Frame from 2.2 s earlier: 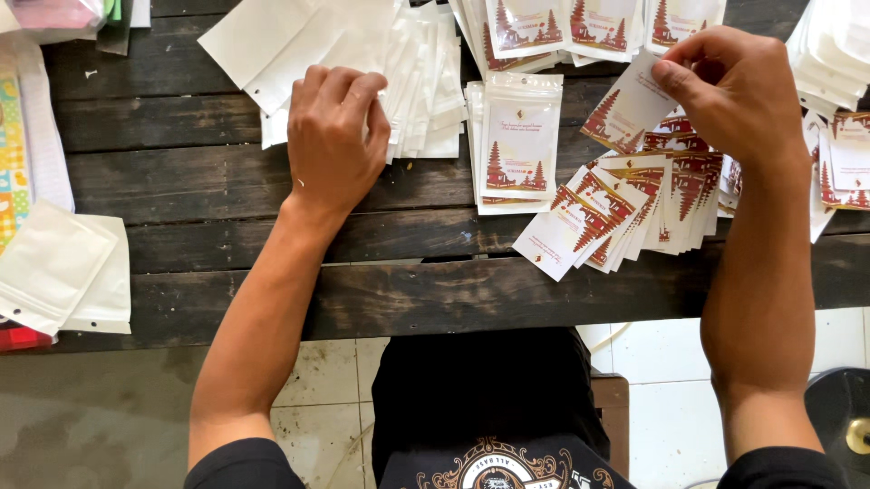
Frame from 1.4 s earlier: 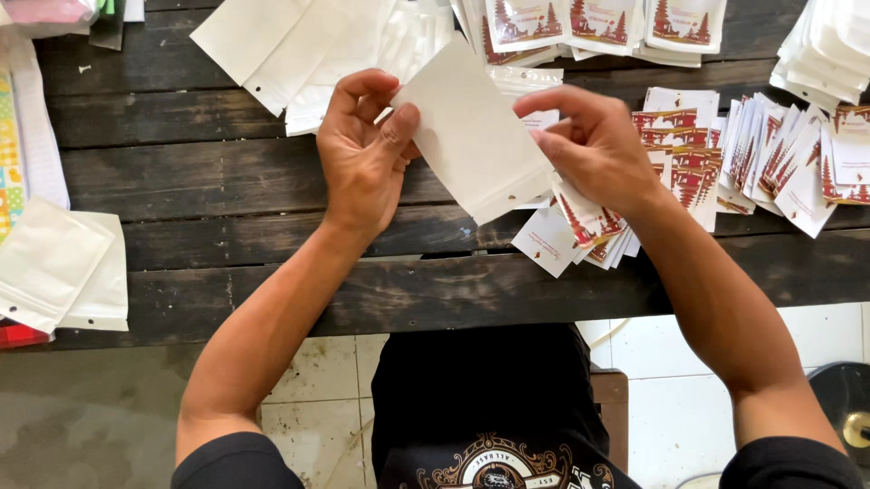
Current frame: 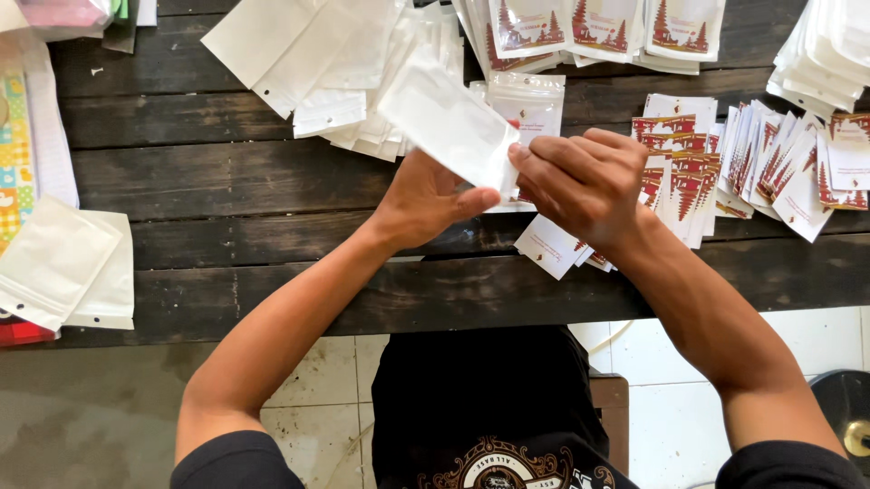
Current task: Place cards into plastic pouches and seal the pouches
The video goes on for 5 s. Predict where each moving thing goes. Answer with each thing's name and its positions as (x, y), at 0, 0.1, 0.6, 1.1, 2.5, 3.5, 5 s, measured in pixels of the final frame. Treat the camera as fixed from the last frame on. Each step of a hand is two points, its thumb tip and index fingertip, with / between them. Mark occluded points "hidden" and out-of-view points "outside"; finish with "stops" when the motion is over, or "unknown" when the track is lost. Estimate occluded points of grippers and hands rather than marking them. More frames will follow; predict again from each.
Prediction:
white zip pouch with clear front: (449, 125) (444, 134) (435, 143) (429, 133) (450, 161) (416, 131) (416, 130)
white card with red temple print: hidden hidden hidden (598, 220) (584, 233) (574, 191) (536, 138)
left hand: (506, 191)/(499, 141) (503, 202)/(494, 123) (491, 219)/(492, 97) (480, 201)/(473, 79) (499, 228)/(489, 100) (479, 186)/(464, 95) (475, 185)/(458, 83)
right hand: (508, 162)/(511, 162) (510, 168)/(511, 160) (511, 176)/(502, 168) (519, 160)/(494, 163) (515, 174)/(505, 186) (563, 101)/(543, 128) (555, 120)/(563, 106)

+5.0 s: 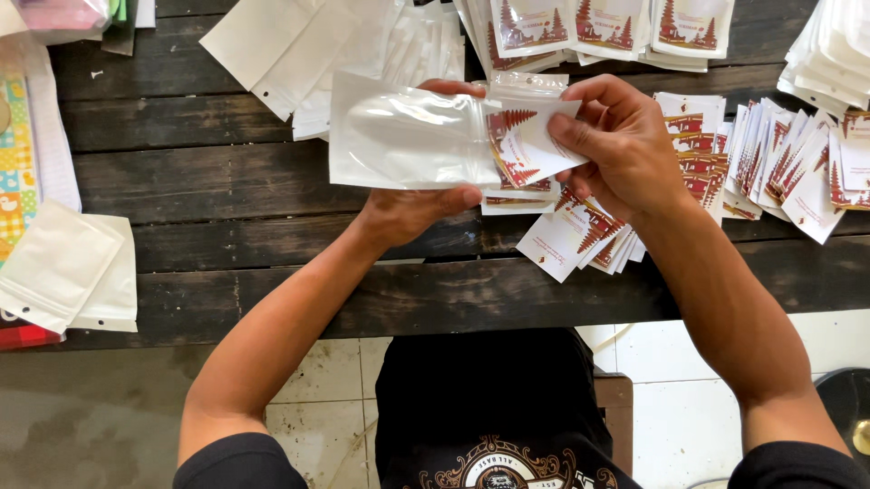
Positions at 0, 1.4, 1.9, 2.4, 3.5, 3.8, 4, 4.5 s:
white zip pouch with clear front: (412, 137) (450, 163) (458, 168) (481, 138) (486, 146) (478, 145) (477, 146) (494, 131)
white card with red temple print: (536, 141) (498, 169) (489, 178) (482, 140) (468, 136) (469, 130) (471, 133) (493, 117)
left hand: (472, 192)/(454, 89) (497, 218)/(486, 116) (506, 235)/(510, 131) (483, 169)/(485, 181) (493, 175)/(498, 187) (476, 165)/(472, 188) (488, 172)/(487, 190) (483, 181)/(465, 206)
right hand: (555, 124)/(563, 109) (523, 153)/(538, 150) (506, 185)/(499, 173) (500, 160)/(515, 153) (499, 178)/(510, 170) (508, 225)/(504, 226) (499, 202)/(521, 230) (504, 191)/(504, 208)

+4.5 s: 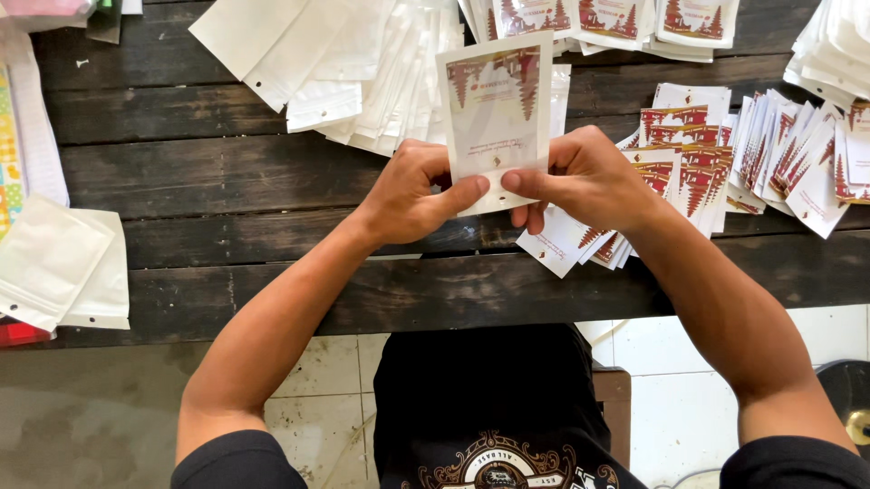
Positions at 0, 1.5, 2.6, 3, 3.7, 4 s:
white zip pouch with clear front: (495, 124) (583, 117) (515, 107) (514, 111) (522, 119) (541, 110)
white card with red temple print: (493, 109) (565, 126) (515, 123) (511, 126) (516, 131) (536, 120)
white zip pouch with clear front: (241, 30) (241, 30) (241, 30) (261, 23) (270, 63) (481, 128)
left hand: (483, 175)/(464, 201) (424, 111)/(423, 99) (476, 153)/(473, 125) (282, 38)/(257, 1) (269, 26)/(277, 32) (415, 122)/(416, 116)
right hand: (505, 186)/(505, 203) (644, 73)/(647, 57) (538, 112)/(561, 62) (540, 113)/(552, 90) (536, 104)/(551, 85) (546, 116)/(547, 71)

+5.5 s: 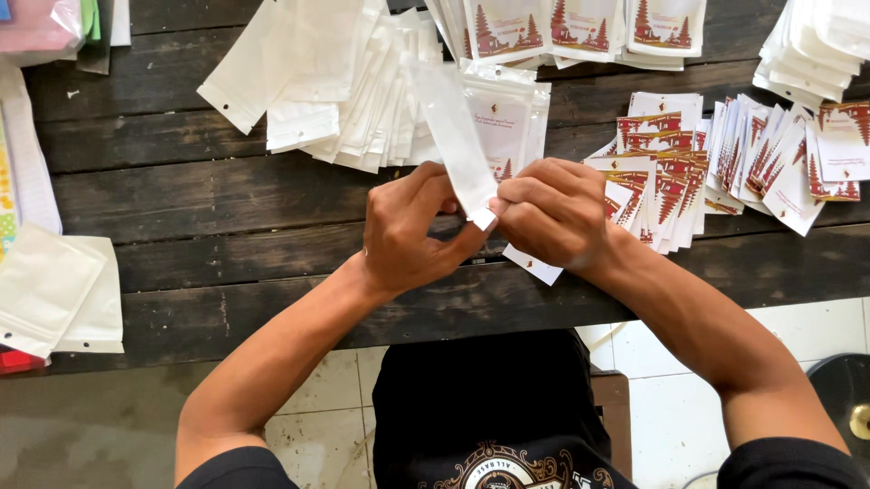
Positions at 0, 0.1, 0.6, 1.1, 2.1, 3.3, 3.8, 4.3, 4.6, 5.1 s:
white zip pouch with clear front: (453, 140) (476, 134) (464, 124) (445, 138) (426, 178) (390, 151) (375, 138) (385, 143) (392, 150) (398, 154)
white card with red temple print: hidden hidden hidden hidden hidden hidden (595, 196) (603, 188) (600, 175) (516, 193)
left hand: (486, 206)/(459, 208) (496, 214)/(460, 206) (470, 185)/(462, 189) (470, 187)/(451, 201) (484, 249)/(477, 136) (471, 224)/(459, 124) (445, 196)/(432, 110) (448, 212)/(443, 115) (447, 226)/(447, 117) (458, 235)/(457, 118)
right hand: (490, 195)/(504, 215) (484, 202)/(501, 216) (470, 195)/(478, 181) (493, 167)/(495, 171) (477, 161)/(493, 145) (496, 197)/(504, 135) (580, 196)/(588, 169) (619, 155)/(612, 138) (591, 111)/(603, 95) (495, 151)/(524, 127)

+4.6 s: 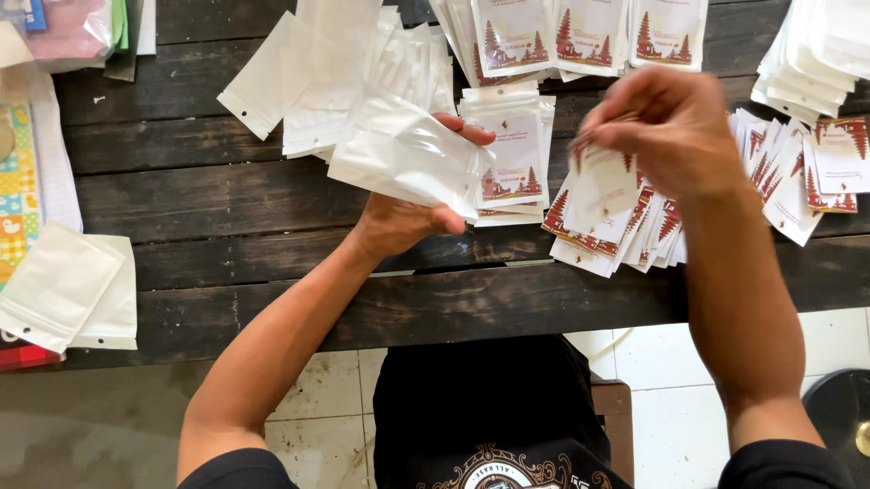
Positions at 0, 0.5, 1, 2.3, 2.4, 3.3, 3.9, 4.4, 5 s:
white zip pouch with clear front: (409, 155) (413, 160) (402, 153) (412, 163) (413, 167) (392, 155) (428, 184) (443, 201) (486, 184)
white card with red temple print: (604, 183) (522, 200) (499, 186) (502, 191) (501, 192) (484, 161) (473, 187) (475, 203) (498, 185)
left hand: (457, 229)/(458, 126) (467, 238)/(467, 127) (465, 223)/(447, 111) (480, 239)/(465, 123) (480, 245)/(464, 123) (462, 225)/(431, 99) (479, 261)/(465, 130) (483, 287)/(489, 141) (486, 277)/(470, 126)
right hand: (595, 123)/(607, 108) (502, 159)/(531, 137) (495, 182)/(497, 131) (495, 181)/(502, 138) (494, 184)/(506, 136) (508, 175)/(506, 179) (492, 199)/(500, 199) (489, 204)/(491, 196) (508, 170)/(512, 166)

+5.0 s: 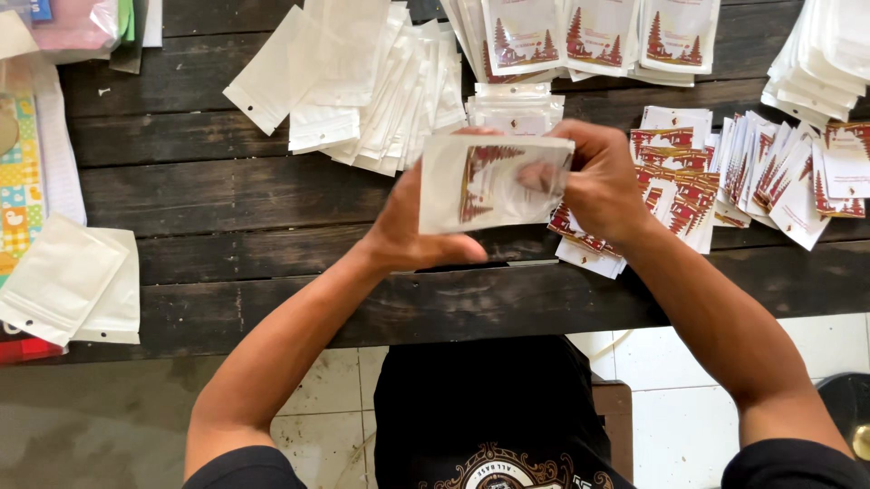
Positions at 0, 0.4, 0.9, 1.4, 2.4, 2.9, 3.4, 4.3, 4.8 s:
white zip pouch with clear front: (495, 183) (504, 170) (507, 183) (497, 166) (494, 129) (492, 121) (475, 100) (530, 162) (526, 162)
white card with red temple print: (507, 185) (501, 170) (495, 181) (480, 163) (492, 114) (491, 106) (468, 87) (527, 175) (523, 176)
left hand: (493, 277)/(481, 125) (468, 168)/(470, 162) (476, 177)/(476, 191) (460, 159)/(461, 178) (484, 186)/(467, 209) (473, 177)/(454, 202) (474, 171)/(474, 189) (432, 133)/(400, 88) (349, 98)/(343, 89)
right hand: (518, 170)/(522, 166) (510, 172)/(532, 155) (499, 179)/(515, 182) (521, 172)/(529, 179) (500, 190)/(505, 202) (519, 182)/(523, 196) (505, 186)/(506, 169) (558, 118)/(554, 93) (577, 137)/(576, 111)

